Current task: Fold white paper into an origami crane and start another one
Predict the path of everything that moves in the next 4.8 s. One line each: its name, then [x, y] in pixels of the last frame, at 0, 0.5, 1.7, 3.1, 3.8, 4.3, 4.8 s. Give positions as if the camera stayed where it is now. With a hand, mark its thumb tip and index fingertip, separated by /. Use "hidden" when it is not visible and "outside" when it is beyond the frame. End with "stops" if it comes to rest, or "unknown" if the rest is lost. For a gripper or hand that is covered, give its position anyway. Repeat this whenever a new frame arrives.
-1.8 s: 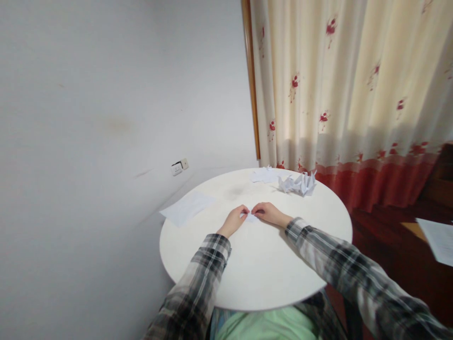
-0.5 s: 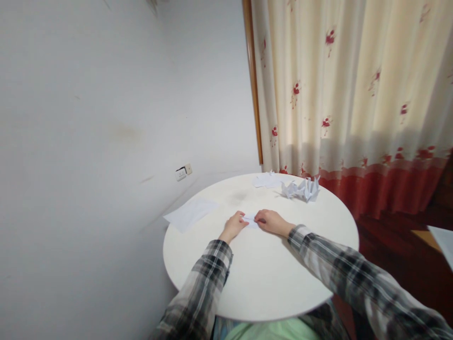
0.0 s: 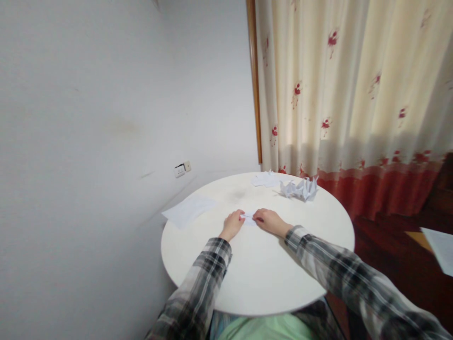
partly folded white origami paper: [248, 219] [251, 218] [257, 217] [256, 209] [252, 209] stops
left hand: [243, 219]/[244, 214] [245, 216]/[249, 215] [256, 221]/[259, 223] [250, 206]/[249, 204] [256, 210]/[256, 205] stops
right hand: [258, 220]/[253, 221] [260, 220]/[255, 220] [261, 217]/[258, 212] [261, 207]/[260, 204] stops

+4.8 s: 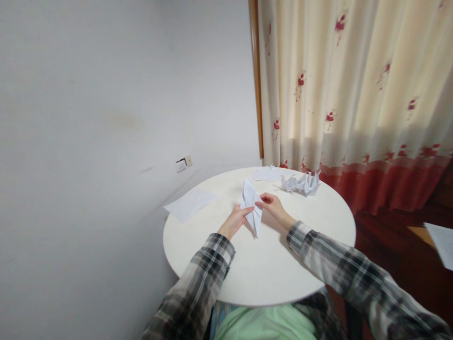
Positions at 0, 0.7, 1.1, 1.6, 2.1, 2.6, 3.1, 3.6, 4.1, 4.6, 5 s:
partly folded white origami paper: [251, 207] [251, 206] [257, 199] [250, 212] [250, 212] [250, 211] [248, 215] [251, 215] [254, 213] stops
left hand: [255, 208]/[256, 203] [254, 205]/[254, 202] [244, 207]/[252, 194] [249, 216]/[253, 209] [256, 219]/[256, 208] [248, 215]/[249, 207] [244, 213]/[243, 206] [253, 220]/[256, 213] [252, 216]/[253, 216] stops
right hand: [257, 203]/[258, 202] [257, 204]/[258, 203] [266, 198]/[263, 195] [270, 196]/[267, 193] [246, 219]/[243, 210] [246, 216]/[246, 206] [246, 229]/[247, 211] [253, 225]/[251, 210] [259, 217]/[257, 215] [259, 212]/[258, 214] [260, 213]/[257, 215]

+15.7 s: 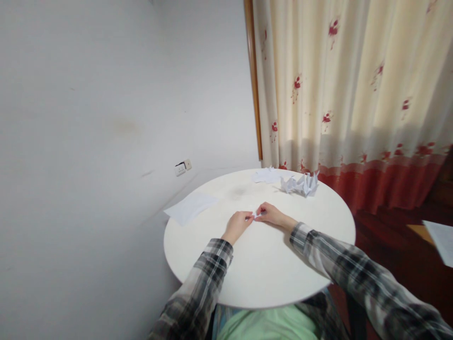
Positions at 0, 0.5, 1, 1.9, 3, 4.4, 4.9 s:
left hand: [254, 218]/[256, 218] [254, 219]/[256, 219] [253, 219]/[255, 218] [250, 216]/[250, 211] [250, 216]/[249, 217] [249, 216]/[250, 211] [252, 219]/[249, 212]

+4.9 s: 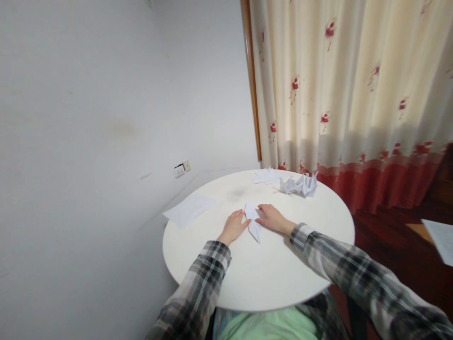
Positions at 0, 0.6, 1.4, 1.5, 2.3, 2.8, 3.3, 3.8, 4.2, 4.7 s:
partly folded white origami paper: [252, 222] [254, 220] [253, 214] [253, 214] [250, 216] [247, 212] [249, 207] stops
left hand: [249, 220]/[247, 214] [250, 219]/[250, 213] [252, 213]/[248, 210] [252, 213]/[247, 211] [249, 212]/[245, 213] [246, 208]/[244, 208] [251, 211]/[250, 206] [254, 209]/[256, 206] [249, 205]/[243, 195] [249, 205]/[248, 207]
right hand: [257, 221]/[257, 209] [258, 219]/[256, 203] [257, 213]/[258, 211] [257, 212]/[258, 208] [253, 213]/[256, 214] [250, 210]/[253, 210] [252, 207]/[254, 209] [253, 200]/[255, 208] stops

